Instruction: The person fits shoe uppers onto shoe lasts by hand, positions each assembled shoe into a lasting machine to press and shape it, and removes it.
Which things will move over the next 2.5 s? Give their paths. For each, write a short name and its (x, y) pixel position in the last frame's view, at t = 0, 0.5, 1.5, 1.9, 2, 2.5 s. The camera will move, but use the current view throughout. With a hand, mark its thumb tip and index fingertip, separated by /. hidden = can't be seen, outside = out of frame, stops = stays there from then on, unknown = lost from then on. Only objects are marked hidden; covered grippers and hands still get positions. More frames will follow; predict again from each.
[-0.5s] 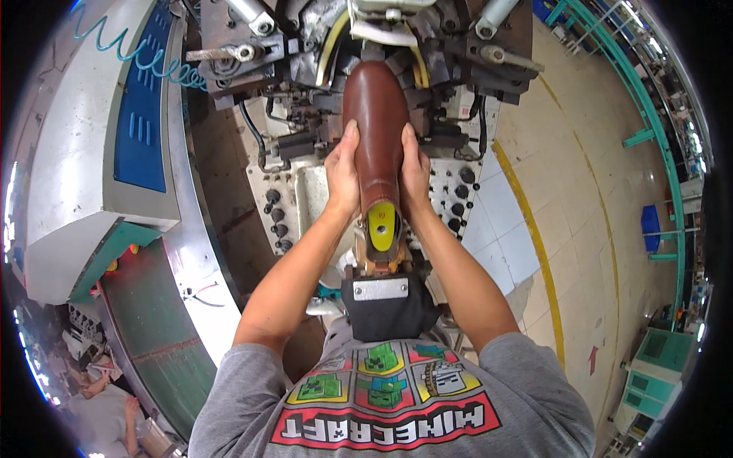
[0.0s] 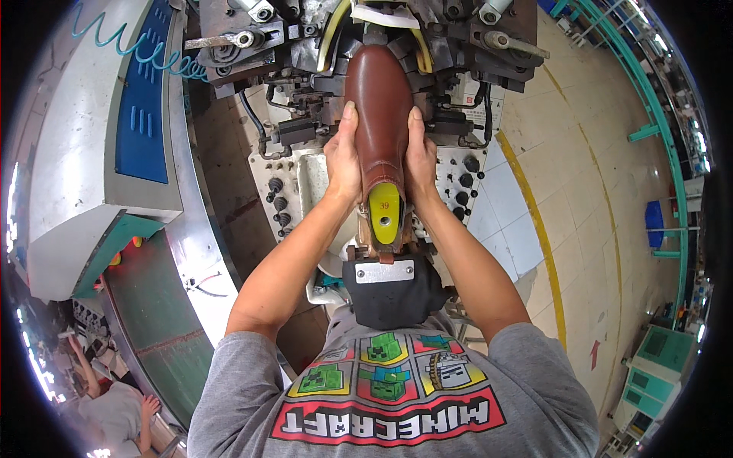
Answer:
brown leather shoe on yellow last: (380, 140) (381, 136) (392, 127) (398, 111) (399, 107) (402, 101)
left hand: (354, 106)/(378, 115) (355, 104)/(376, 111) (313, 342)/(322, 345) outside/(292, 451) outside unknown
right hand: (425, 111)/(398, 124) (425, 107)/(402, 115) (439, 141)/(412, 135) (425, 131)/(406, 128) (428, 128)/(410, 126) (429, 125)/(414, 120)

